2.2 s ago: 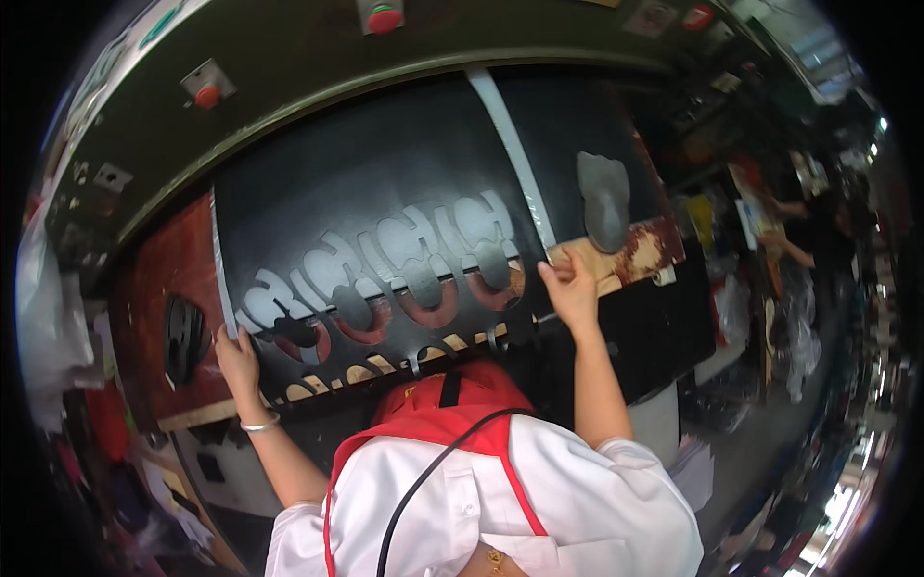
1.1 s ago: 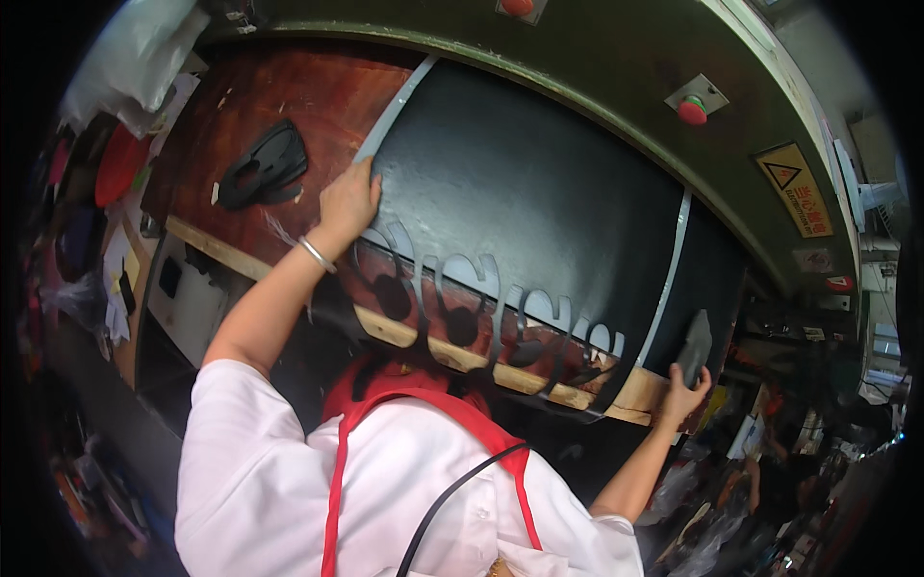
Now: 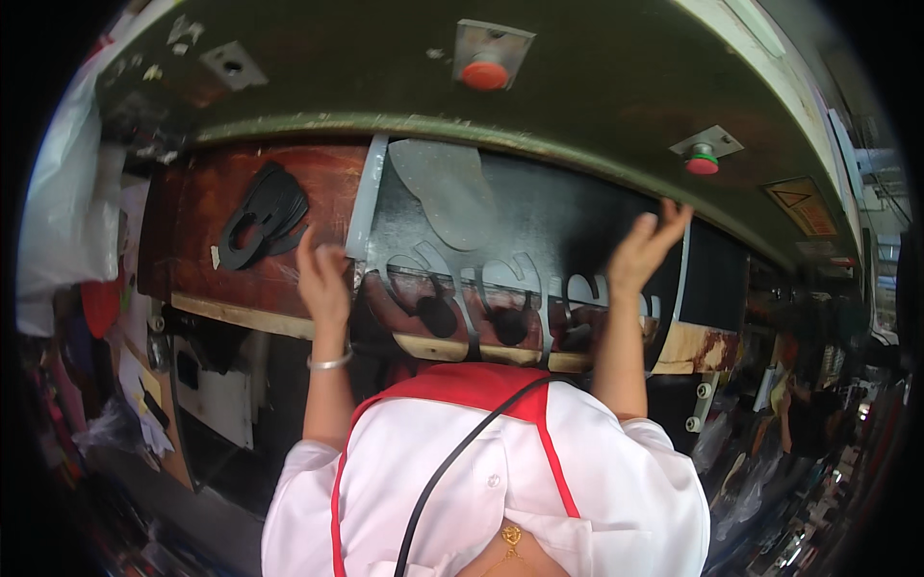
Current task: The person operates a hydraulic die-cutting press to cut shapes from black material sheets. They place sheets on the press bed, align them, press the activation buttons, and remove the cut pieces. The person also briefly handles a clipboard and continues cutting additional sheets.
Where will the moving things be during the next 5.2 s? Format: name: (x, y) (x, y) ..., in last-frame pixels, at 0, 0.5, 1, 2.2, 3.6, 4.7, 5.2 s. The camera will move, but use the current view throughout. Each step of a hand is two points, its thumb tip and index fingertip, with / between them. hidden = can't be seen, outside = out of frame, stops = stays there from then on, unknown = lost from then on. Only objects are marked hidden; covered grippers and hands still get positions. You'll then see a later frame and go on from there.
grey metal cutting die: (448, 190) (448, 190) (448, 190) (526, 213) (617, 229) stops
black material sheet: (520, 245) (512, 203) (522, 216) (519, 267) (561, 241) (526, 254) (518, 210)
red-brown sliding press bed: (484, 267) (478, 240) (486, 229) (482, 280) (497, 235) (480, 273) (473, 248)
left hand: (328, 249)/(321, 229) (362, 202)/(358, 213) (354, 225)/(351, 240) (361, 317)/(349, 328) (337, 269)/(333, 268) (360, 299)/(347, 304) (353, 194)/(346, 210)
right hand: (641, 215)/(685, 205) (663, 170)/(730, 183) (671, 280)/(666, 282) (528, 265)/(583, 211) (657, 279)/(670, 278) (621, 237)/(676, 220) (639, 165)/(714, 174)

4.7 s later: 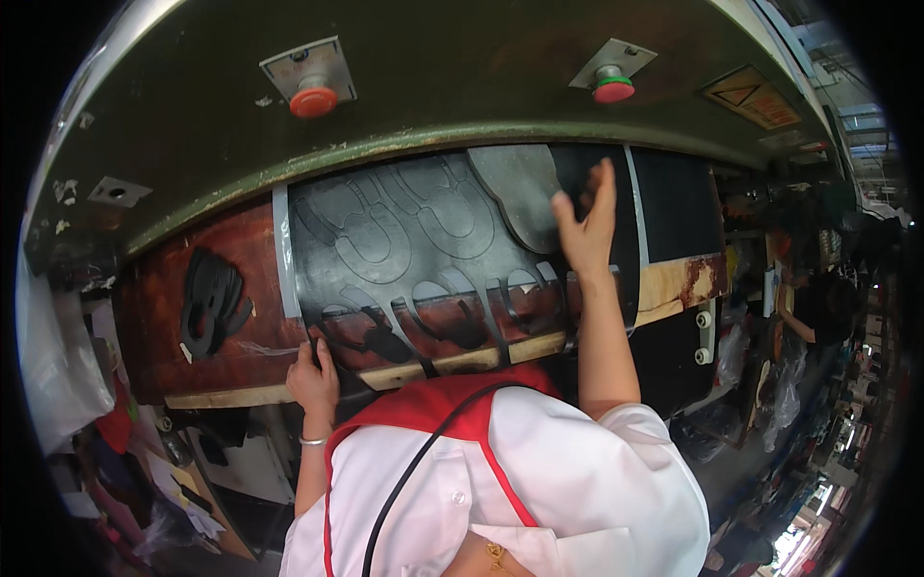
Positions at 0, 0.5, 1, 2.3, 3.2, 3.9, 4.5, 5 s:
grey metal cutting die: (521, 190) (521, 190) (521, 190) (521, 190) (521, 190) (624, 265) (683, 308) (683, 308)
black material sheet: (459, 245) (430, 218) (454, 207) (450, 231) (459, 193) (471, 264) (500, 279) (500, 279)
red-brown sliding press bed: (440, 267) (426, 243) (439, 228) (435, 259) (436, 207) (451, 264) (465, 283) (465, 283)
bunch of black U-shaped cut pieces: hidden hidden hidden hidden hidden (559, 319) (559, 319) (591, 329)
left hand: (321, 341)/(313, 349) (278, 246)/(279, 262) (282, 274)/(284, 285) (291, 302)/(292, 307) (260, 250)/(257, 248) (292, 337)/(275, 324) (334, 339)/(317, 319) (602, 357)/(611, 331)
right hand: (552, 195)/(610, 156) (548, 111)/(637, 93) (623, 224)/(618, 230) (579, 118)/(659, 101) (609, 191)/(605, 201) (572, 289)/(612, 251) (641, 334)/(654, 324) (627, 352)/(631, 332)

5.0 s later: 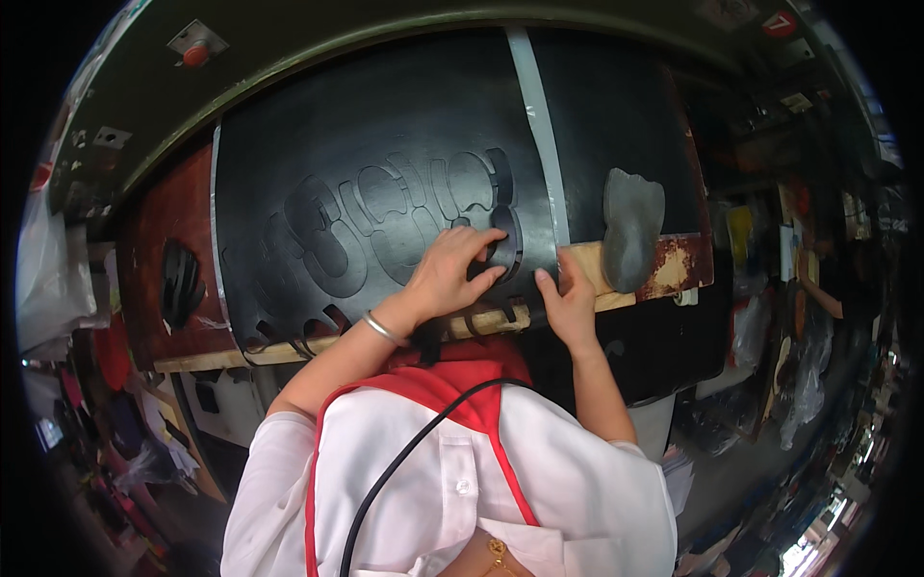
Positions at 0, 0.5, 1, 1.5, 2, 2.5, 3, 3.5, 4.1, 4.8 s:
black material sheet: (383, 188) (383, 188) (383, 188) (383, 188) (383, 188) (383, 188) (383, 188) (383, 188) (383, 188) (333, 208)
bunch of black U-shaped cut pieces: (488, 238) (486, 239) (360, 52) (426, 242) (275, 107) (353, 255) (293, 197) (164, 129) (208, 248) (242, 275)
left hand: (496, 270)/(502, 235) (495, 292)/(520, 255) (337, 52)/(358, 78) (428, 271)/(431, 236) (218, 92)/(239, 102) (351, 266)/(351, 235) (258, 166)/(273, 173) (113, 136)/(126, 124) (229, 262)/(217, 242) (256, 305)/(258, 288)
right hand: (544, 271)/(554, 249) (591, 246)/(590, 233) (465, 278)/(492, 233) (493, 232)/(466, 257) (397, 290)/(421, 258) (350, 224)/(352, 240) (316, 280)/(333, 252) (334, 293)/(362, 284) (316, 284)/(336, 313) (290, 309)/(320, 321)

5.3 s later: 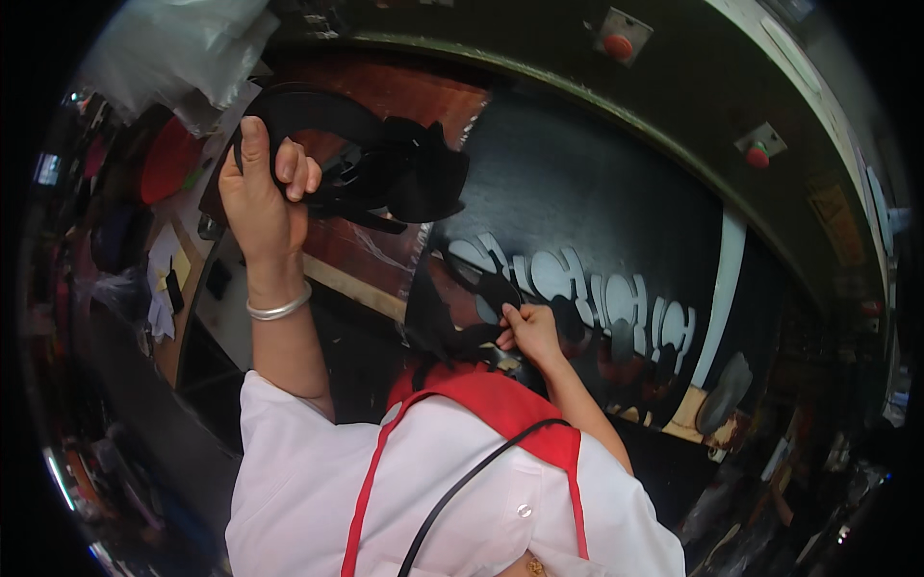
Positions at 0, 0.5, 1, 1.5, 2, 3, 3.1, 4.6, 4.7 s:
grey metal cutting die: (723, 392) (723, 392) (723, 392) (723, 392) (723, 392) hidden hidden (567, 184) (559, 186)
black material sheet: (577, 245) (547, 212) (547, 212) (547, 212) (547, 212) (547, 212) (547, 212) (604, 209) (602, 204)
bunch of black U-shaped cut pieces: (346, 151) (261, 123) (364, 149) (375, 164) (296, 143) (357, 165) stops
left hand: (253, 123)/(279, 158) (210, 117)/(235, 91) (278, 97)/(286, 134) (303, 125)/(338, 115) (307, 135)/(295, 113) (423, 225)/(405, 191) (437, 235)/(421, 202) (498, 176)/(487, 156) (498, 176)/(488, 155)
right hand: (503, 304)/(502, 326) (550, 324)/(556, 307) (408, 223)/(421, 183) (441, 234)/(463, 185) (623, 308)/(624, 300) (715, 328)/(725, 323) (712, 323)/(723, 318) (571, 217)/(611, 183) (548, 210)/(588, 175)

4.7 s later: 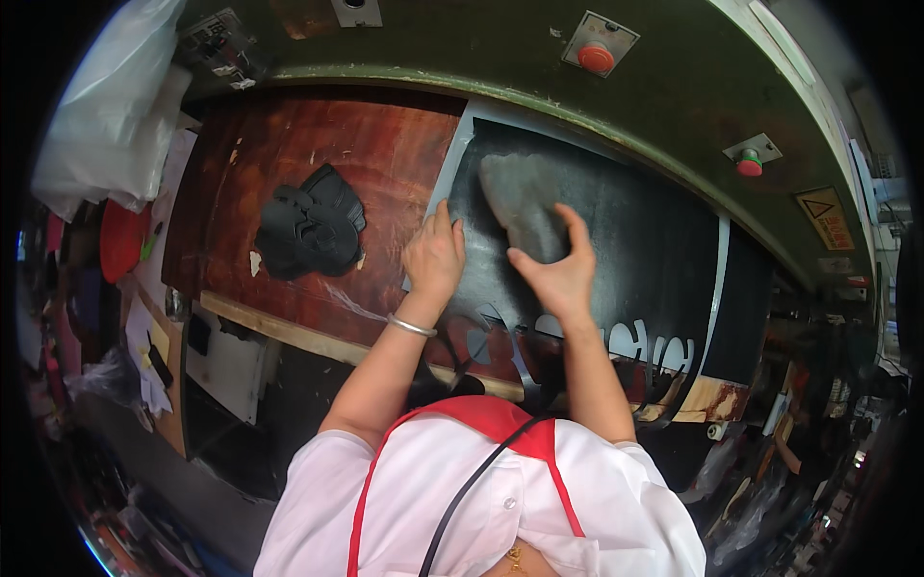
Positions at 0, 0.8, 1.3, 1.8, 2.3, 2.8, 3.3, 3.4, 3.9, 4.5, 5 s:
grey metal cutting die: (524, 206) (541, 155) (541, 155) (541, 155) (543, 194) (575, 230) hidden hidden hidden hidden hidden
black material sheet: (577, 260) (551, 183) (546, 202) (517, 242) (516, 306) (555, 291) (403, 356) stops
red-brown sliding press bed: (520, 260) (485, 179) (481, 184) (451, 221) (458, 278) (375, 294) stops
left hand: (458, 221)/(443, 199) (474, 195)/(454, 198) (466, 184)/(453, 194) (451, 251)/(441, 258) (433, 337)/(426, 344) (387, 337)/(387, 330) (134, 519)/(144, 529) unknown
right hand: (518, 256)/(557, 210) (751, 150)/(781, 159) (707, 225)/(735, 234) (652, 225)/(683, 209) (532, 260)/(566, 211) (563, 286)/(606, 241) (557, 260)/(601, 232) (558, 258)/(599, 233) (568, 251)/(607, 232) (528, 251)/(566, 229) (567, 252)/(607, 230)

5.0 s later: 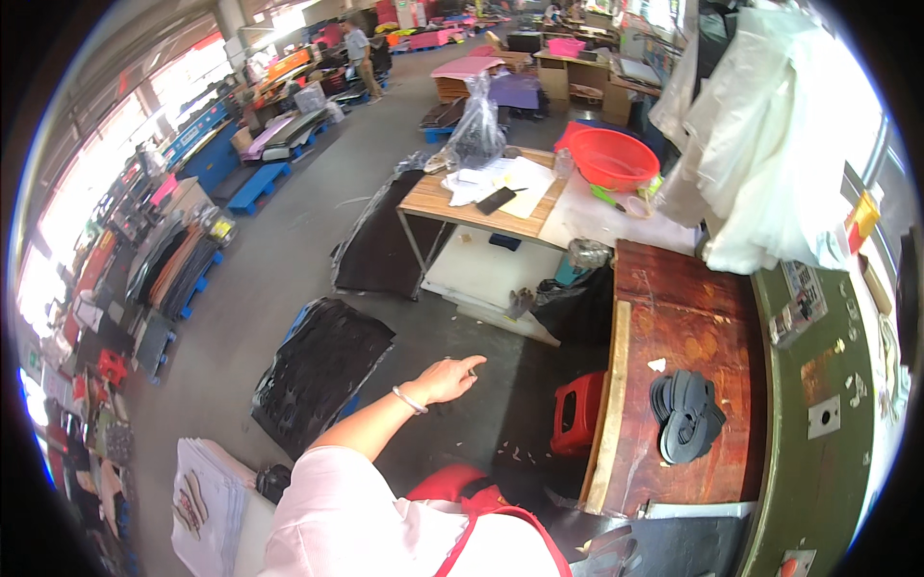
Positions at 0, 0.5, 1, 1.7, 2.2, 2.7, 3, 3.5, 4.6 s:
black material sheet: (664, 548) (664, 548) (664, 548) outside outside outside outside (681, 560) (681, 560)
red-brown sliding press bed: (671, 505) (671, 505) (671, 505) (671, 505) outside outside (721, 558) (693, 518) (693, 518)
left hand: (470, 384)/(479, 364) (426, 251)/(404, 230) (341, 130)/(378, 115) (602, 508)/(623, 500) (649, 507)/(665, 499) (705, 504)/(705, 499) (706, 515)/(702, 512) (628, 439)/(635, 428) (274, 380)/(278, 378)

